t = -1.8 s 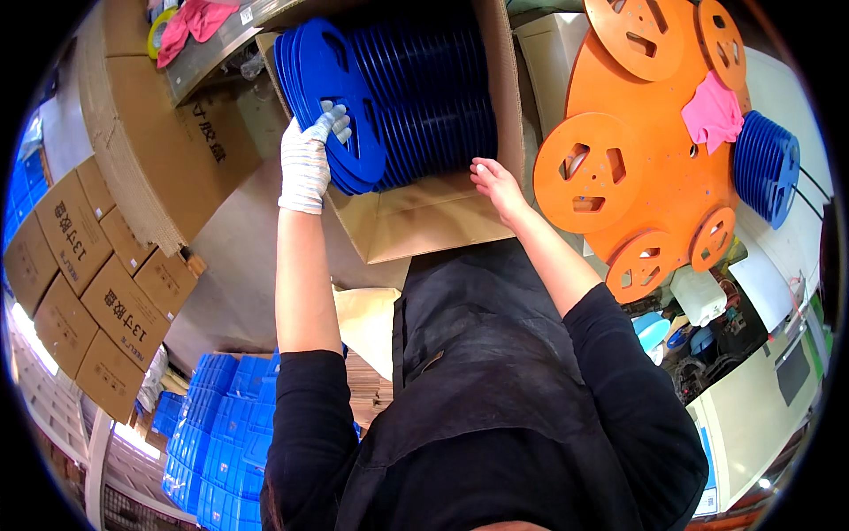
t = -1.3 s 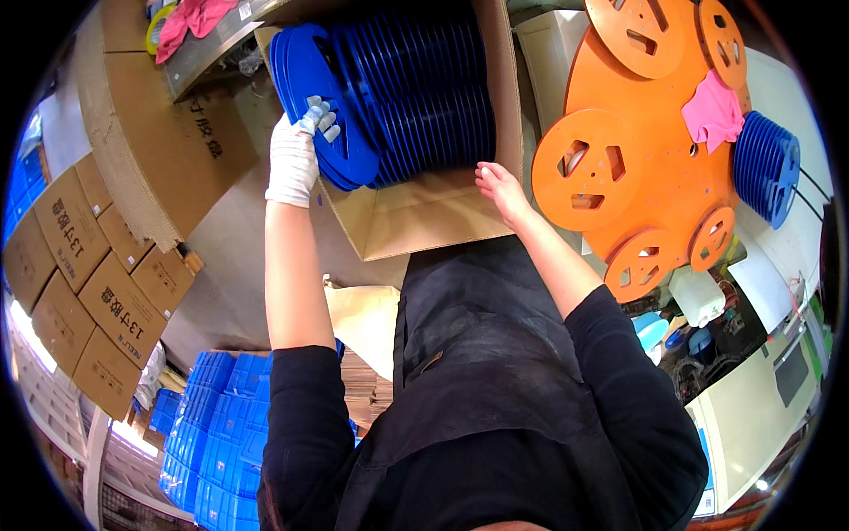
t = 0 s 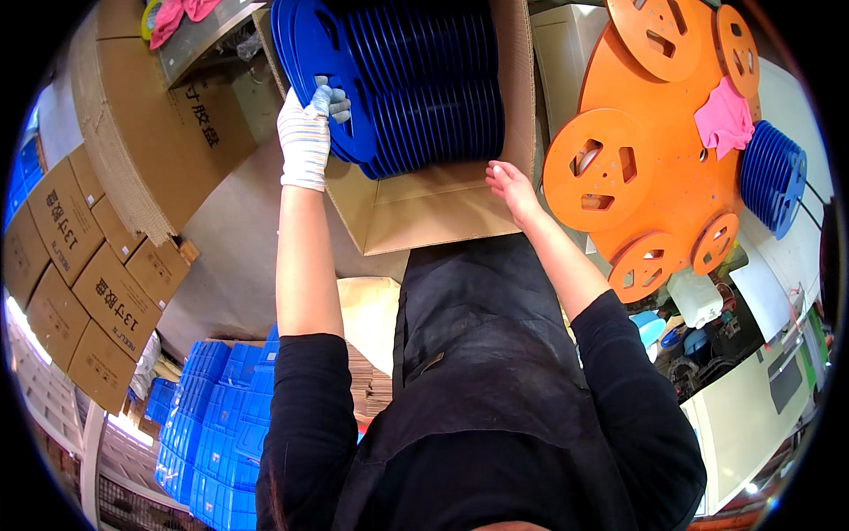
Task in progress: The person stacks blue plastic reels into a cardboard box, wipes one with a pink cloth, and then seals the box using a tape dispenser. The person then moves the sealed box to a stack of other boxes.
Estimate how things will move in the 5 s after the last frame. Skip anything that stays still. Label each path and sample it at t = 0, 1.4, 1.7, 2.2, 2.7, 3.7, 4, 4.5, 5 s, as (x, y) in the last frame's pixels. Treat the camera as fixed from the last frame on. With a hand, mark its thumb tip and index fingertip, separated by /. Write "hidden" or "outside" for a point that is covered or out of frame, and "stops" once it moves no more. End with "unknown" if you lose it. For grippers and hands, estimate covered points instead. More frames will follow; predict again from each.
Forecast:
blue plastic reel: hidden hidden hidden hidden (783, 185) (708, 270) (693, 269) (699, 261) (717, 361)
blue plastic reel: hidden hidden hidden hidden hidden (697, 276) (682, 278) (685, 269) (623, 260)
left hand: (327, 84)/(327, 80) (376, 249)/(362, 234) (372, 236)/(370, 228) (425, 175)/(423, 166) (476, 222)/(467, 211) (424, 163)/(424, 138) (435, 176)/(427, 137) (588, 241)/(604, 192) (624, 338)/(655, 256)
right hand: (495, 165)/(490, 161) (508, 191)/(502, 185) (530, 209)/(523, 200) (656, 219)/(656, 214) (752, 197)/(763, 196) (720, 368)/(713, 353) (714, 369)/(702, 354) (717, 361)/(707, 351) (692, 417)/(694, 385)

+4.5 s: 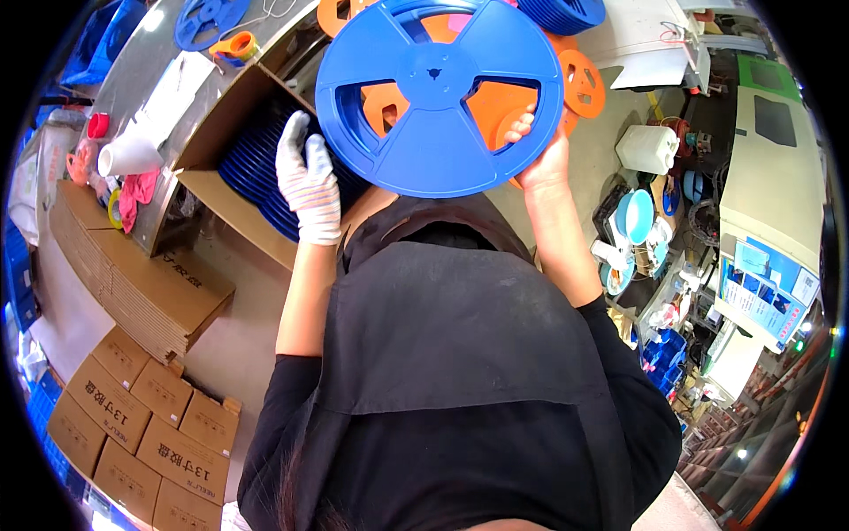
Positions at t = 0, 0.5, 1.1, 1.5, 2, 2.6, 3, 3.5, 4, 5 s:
blue plastic reel: (435, 82) (455, 87) (476, 112) (480, 111) (450, 104) (348, 136) (354, 115) (361, 103) (368, 77) (331, 133)
blue plastic reel: (435, 96) (313, 124) (300, 161) (227, 195) (234, 210) (349, 144) (353, 123) (358, 112) (368, 85) (332, 141)
pink cloth: (459, 23) (459, 23) (459, 23) (459, 23) (459, 23) (459, 23) (459, 23) (496, 14) (410, 114) (388, 162)
left hand: (317, 137)/(303, 117) (350, 143)/(360, 108) (285, 201)/(346, 156) (224, 245)/(250, 180) (242, 246)/(257, 181) (377, 20)/(414, 26) (370, 122)/(381, 122) (363, 137)/(377, 137) (377, 112)/(384, 105) (336, 171)/(369, 139)
right hand: (568, 108)/(534, 110) (511, 128)/(494, 119) (588, 135)/(547, 130) (595, 154)/(569, 152) (565, 143)/(548, 142) (452, 137)/(441, 161) (472, 63)/(475, 63) (523, 30)/(514, 23) (422, 69)/(412, 39) (382, 137)/(362, 134)

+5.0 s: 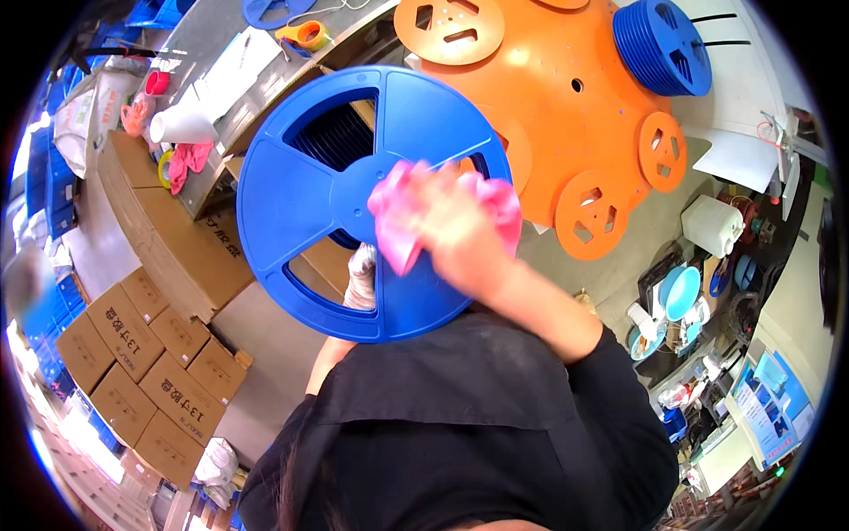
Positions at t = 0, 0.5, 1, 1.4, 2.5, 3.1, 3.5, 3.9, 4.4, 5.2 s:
blue plastic reel: (371, 199) (363, 213) (388, 173) (328, 191) (299, 223) (288, 196) (292, 193) (292, 180) hidden hidden
blue plastic reel: (371, 208) (365, 225) (349, 222) (303, 240) (282, 238) (272, 202) (275, 199) (282, 196) (284, 185) hidden
pink cloth: (438, 212) (551, 100) stops
cardboard box: (325, 173) (325, 173) (325, 173) (325, 173) (325, 173) (325, 173) (325, 173) (325, 173) (325, 173) (387, 211)
left hand: (367, 251)/(414, 208) (348, 265)/(414, 221) (344, 224)/(372, 200) (327, 236)/(337, 219) (311, 235)/(298, 217) (292, 202)/(288, 193) (288, 192)/(293, 189) (284, 190)/(292, 191) (286, 223)/(264, 219) (362, 280)/(354, 274)
right hand: (425, 217)/(404, 208) (559, 123)/(561, 102) (510, 169)/(495, 167) (378, 267)/(360, 247) (421, 253)/(415, 228) (431, 247)/(428, 230) (426, 247)/(424, 233) (425, 245)/(423, 232) (428, 214)/(429, 185) (464, 224)/(468, 207)

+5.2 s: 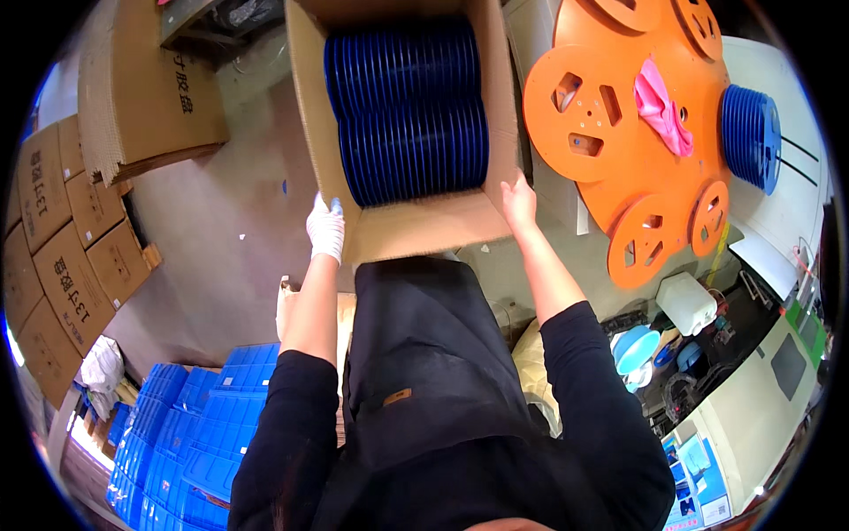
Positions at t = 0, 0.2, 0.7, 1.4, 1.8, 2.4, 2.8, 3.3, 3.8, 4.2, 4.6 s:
cardboard box: (407, 126) (407, 124) (387, 129) stops
left hand: (334, 200)/(326, 188) (337, 198)/(327, 186) (320, 228)/(309, 209) stops
right hand: (502, 183)/(513, 167) (505, 194)/(518, 176) (469, 161)/(487, 142) (478, 152)/(481, 146) (471, 151)/(469, 141) (462, 147)/(461, 139) (450, 147)/(452, 141) (438, 145)/(438, 140) (427, 145)/(424, 141) (414, 146)/(410, 142) (405, 146)/(404, 142)

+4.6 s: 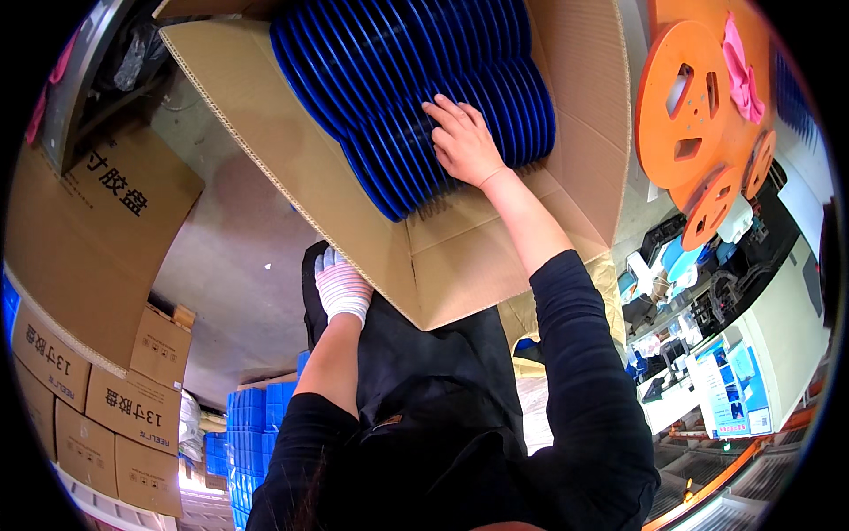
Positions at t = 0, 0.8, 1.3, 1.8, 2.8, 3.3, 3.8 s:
cardboard box: (409, 126) (409, 126) (409, 126) (409, 126) (416, 97) (400, 122) (407, 122)
left hand: (368, 262)/(349, 245) (368, 266)/(349, 245) (364, 266)/(348, 245) (365, 268)/(349, 247) outside (197, 22)/(196, 3) (202, 56)/(202, 29)
right hand: (442, 143)/(441, 139) (417, 154)/(413, 151) (402, 159)/(391, 158) (382, 166)/(370, 163) (480, 250)/(501, 241) (473, 272)/(483, 260) (456, 263)/(473, 247)

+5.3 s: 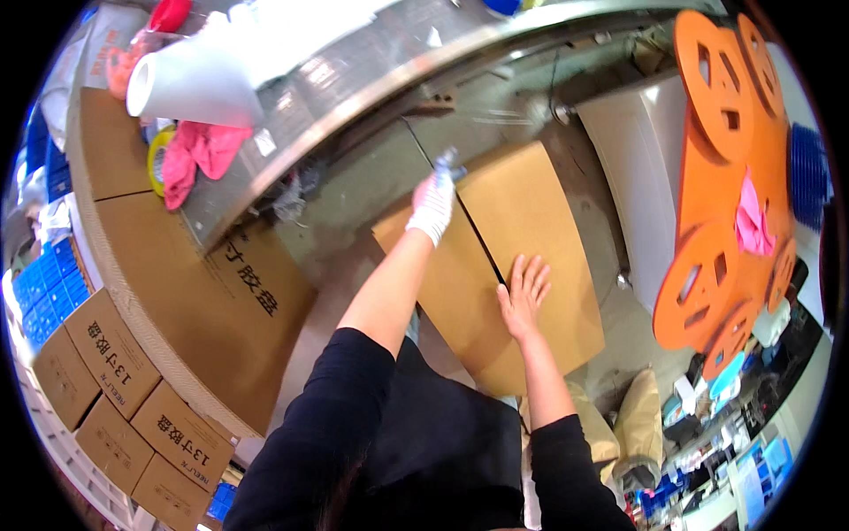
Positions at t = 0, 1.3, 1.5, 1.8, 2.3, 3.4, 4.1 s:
cardboard box: (488, 265) (495, 249) (490, 250) (490, 250) (490, 250) (498, 259) (511, 305)
blue and orange tape dispenser: (504, 5) (494, 258) (496, 272) (497, 270) (497, 261) (488, 257) (540, 392)
left hand: (456, 160)/(454, 164) (480, 187)/(476, 161) (457, 173)/(459, 162) (478, 235)/(485, 241) (472, 214)/(481, 223) (476, 196)/(498, 172) (539, 339)/(559, 326)
right hand: (500, 284)/(524, 254) (507, 271)/(516, 268) (504, 288)/(511, 278) (507, 288)/(511, 279) (509, 280)/(509, 271) (494, 274)/(500, 272) (544, 404)/(546, 400)

